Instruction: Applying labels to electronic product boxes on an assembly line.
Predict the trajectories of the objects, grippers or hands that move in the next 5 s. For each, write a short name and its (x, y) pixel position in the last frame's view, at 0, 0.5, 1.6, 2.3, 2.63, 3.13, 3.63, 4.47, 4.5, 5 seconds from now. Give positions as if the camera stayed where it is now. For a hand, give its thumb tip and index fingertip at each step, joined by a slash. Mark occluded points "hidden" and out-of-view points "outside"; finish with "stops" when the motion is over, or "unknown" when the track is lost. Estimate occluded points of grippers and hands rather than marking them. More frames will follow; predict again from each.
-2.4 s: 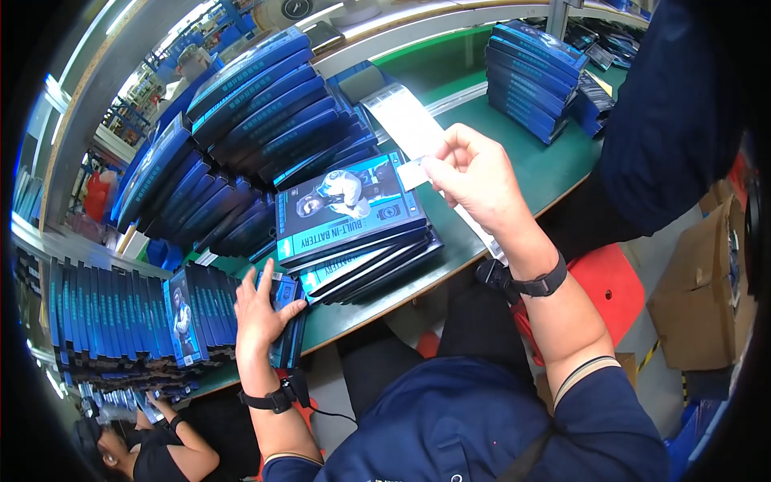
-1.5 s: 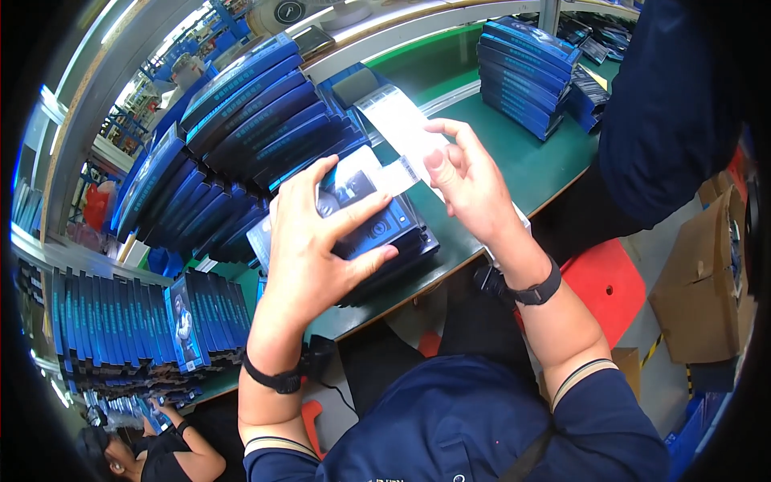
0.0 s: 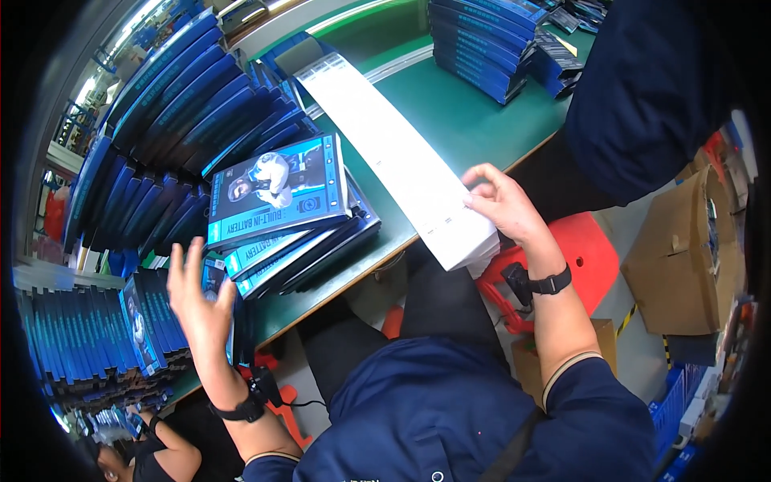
long white label strip: (395, 157) (388, 129) (325, 117) stops
blue battery box: (277, 190) (277, 190) (277, 190) (277, 190) (277, 190) (377, 121) (367, 145) (319, 77) (299, 92) (267, 213)
blue battery box: hidden (385, 200) (285, 213) (250, 200) (254, 213) (275, 216) (275, 216) (275, 216) (275, 216) hidden
blue battery box: hidden (406, 259) (267, 274) hidden hidden hidden hidden hidden hidden hidden
left hand: (222, 287)/(198, 248) (314, 245)/(307, 217) (230, 259)/(193, 247) (226, 263)/(201, 235) (202, 260)/(208, 231) (242, 308)/(212, 276) (283, 309)/(253, 289) (348, 312)/(352, 292) (352, 309)/(356, 287) (372, 286)/(381, 264)
right hand: (466, 198)/(464, 187) (418, 162)/(407, 145) (371, 207)/(339, 174) (329, 180)/(279, 189) (326, 234)/(291, 199) (385, 152)/(369, 122) (385, 185)/(368, 139) (330, 118)/(297, 50) (317, 148)/(271, 74) (257, 146)/(267, 137)

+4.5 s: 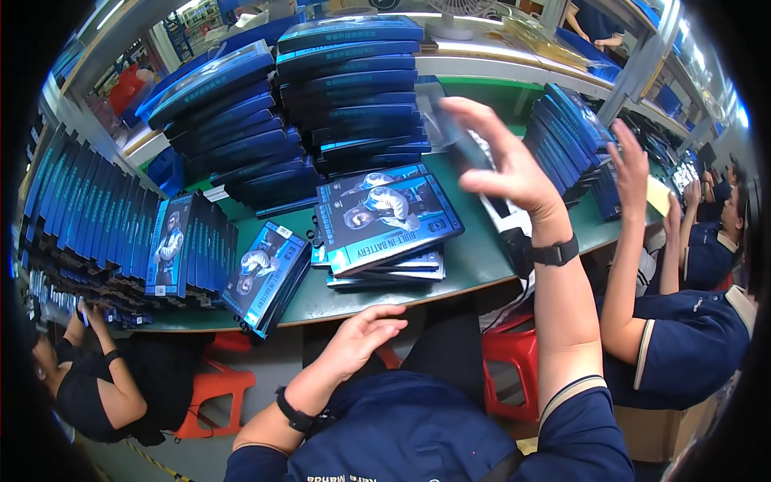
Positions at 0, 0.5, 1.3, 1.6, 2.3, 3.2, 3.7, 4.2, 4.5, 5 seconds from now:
long white label strip: (496, 205) (496, 205) (496, 205) (494, 209) (513, 196) (486, 215) (476, 213) (474, 210) stops
blue battery box: (455, 135) (387, 213) stops
small barcode sticker: hidden hidden hidden hidden hidden (508, 292) (511, 284) (499, 258) (490, 239) (500, 224)
left hand: (392, 325)/(399, 309) (424, 312)/(433, 297) (417, 254)/(444, 281) (472, 306)/(485, 291) (497, 290)/(505, 249) (485, 283)/(483, 285) (485, 274)/(485, 276) stops
right hand: (460, 186)/(444, 109) (395, 155)/(389, 149) (561, 206)/(546, 206) (532, 273)/(536, 270) (533, 268)/(530, 245) (513, 289)/(516, 279) (534, 273)/(542, 251) (552, 270)/(560, 257) (505, 277)/(500, 244) (510, 278)/(519, 240)

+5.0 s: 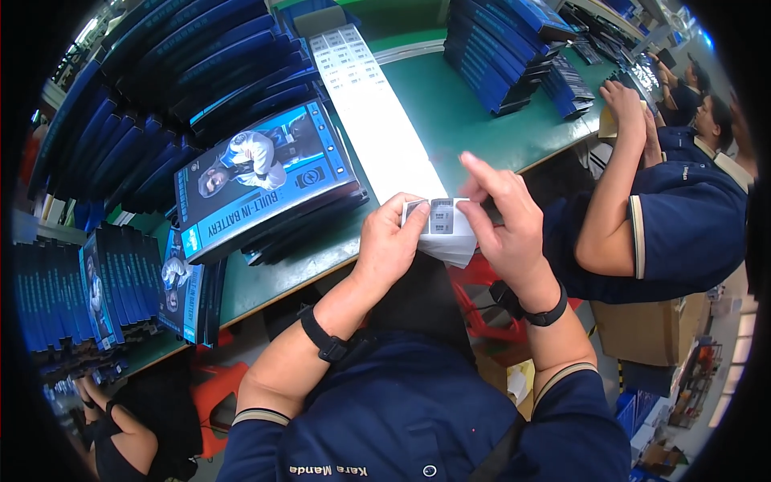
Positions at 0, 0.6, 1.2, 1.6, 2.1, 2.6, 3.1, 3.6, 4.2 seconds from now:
long white label strip: (383, 135) (385, 139) (381, 129) (373, 123) (370, 178) stops
blue battery box: (263, 178) (263, 178) (263, 178) (263, 178) (263, 178) (278, 165) (318, 196) (335, 279) (195, 276)
small barcode sticker: (428, 145) (437, 117) (426, 58) (416, 11) (347, 54) (335, 70) (409, 12) (391, 41) (518, 14)
small barcode sticker: (441, 217) hidden hidden (403, 40) (395, 49) (385, 59) (373, 73) (323, 86) (451, 52)
small barcode sticker: (416, 214) (442, 224) (424, 215) (393, 133) (345, 128) (342, 135) (383, 163) (333, 275) (195, 273)
left hand: (425, 206)/(429, 206) (428, 207)/(428, 215) (435, 219)/(428, 224) (423, 276)/(408, 210) (305, 248)/(292, 216) (314, 213)/(321, 134) (380, 285)/(378, 194) (389, 339)/(242, 201) (245, 327)/(221, 305)
right hand: (457, 210)/(456, 162) (463, 202)/(463, 132) (439, 215)/(407, 150) (411, 118)/(440, 24) (362, 111)/(368, 46) (352, 121)/(354, 56) (397, 116)/(437, 15) (355, 219)/(420, 47) (489, 143)/(531, 31)

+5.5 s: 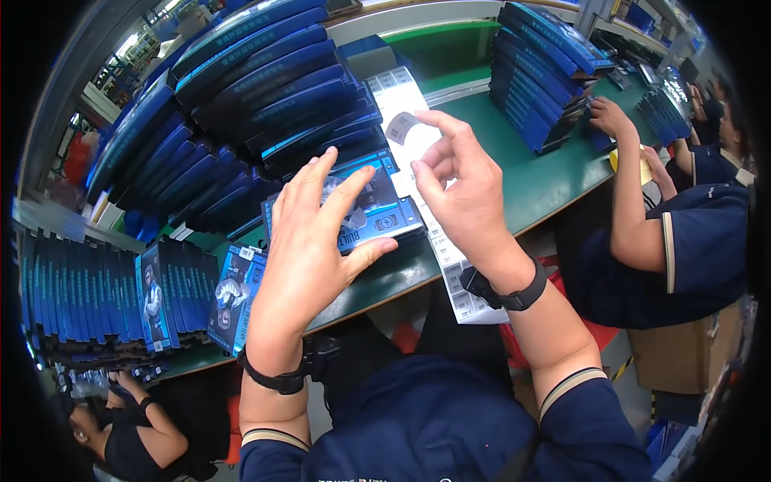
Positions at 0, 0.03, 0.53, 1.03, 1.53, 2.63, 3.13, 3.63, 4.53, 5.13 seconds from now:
long white label strip: (436, 223) (436, 223) (436, 223) (436, 223) (436, 223) (436, 223) (436, 223) (436, 223) (444, 178) (457, 172)
blue battery box: (349, 207) (349, 207) (342, 214) (384, 247) (248, 269) (234, 293) (234, 293) (234, 293) hidden hidden
blue battery box: hidden hidden hidden hidden (350, 203) (350, 203) (347, 207) (374, 237) (224, 297) (224, 297)
small barcode sticker: (401, 127) (401, 127) (419, 104) (360, 133) (399, 112) (393, 175) (395, 178) (374, 227) (286, 238) (228, 245)
small barcode sticker: (404, 183) (404, 183) (396, 182) (408, 229) (244, 249) (249, 247) (249, 247) (249, 247) hidden hidden
left hand: (375, 246)/(364, 170) (377, 246)/(367, 170) (389, 256)/(395, 196) (428, 315)/(413, 258) (307, 299)/(262, 237) (361, 235)/(357, 167) (389, 241)/(394, 189) (413, 291)/(399, 215) (253, 259)/(229, 220) (486, 245)/(480, 231)
right hand: (422, 165)/(422, 116) (422, 165)/(421, 116) (413, 168)/(439, 107) (418, 197)/(399, 139) (423, 204)/(437, 121) (404, 156)/(416, 156) (412, 158)/(428, 147) (407, 196)/(371, 158) (511, 251)/(515, 243) (518, 228)/(514, 209)

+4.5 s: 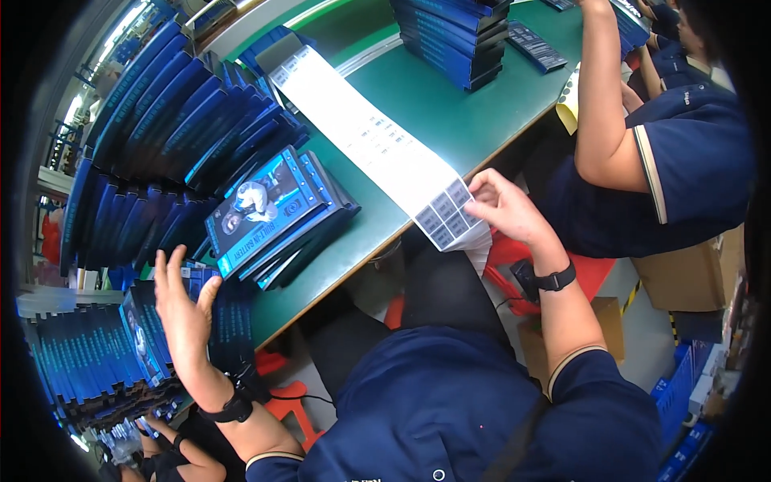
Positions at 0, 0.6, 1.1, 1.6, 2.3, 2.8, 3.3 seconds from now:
long white label strip: (376, 145) (367, 136) (366, 127) (368, 128) (364, 130) (369, 133) (367, 138)
small barcode sticker: (227, 252) (183, 274) stops
small barcode sticker: hidden (453, 182) (451, 175) (453, 173) (415, 168) (375, 100) hidden
small barcode sticker: hidden (429, 191) (433, 184) (435, 178) (437, 192) (397, 121) (379, 139)
left hand: (211, 279)/(180, 250) (424, 204)/(414, 190) (421, 180)/(423, 180) (425, 181)/(429, 184) (422, 181)/(430, 193) (433, 186)/(435, 196) (455, 216)/(434, 220)
right hand: (467, 201)/(472, 192) (453, 177)/(442, 157) (464, 170)/(455, 159) (465, 176)/(460, 167) (444, 183)/(423, 164) (438, 173)/(408, 103) (441, 167)/(387, 132)

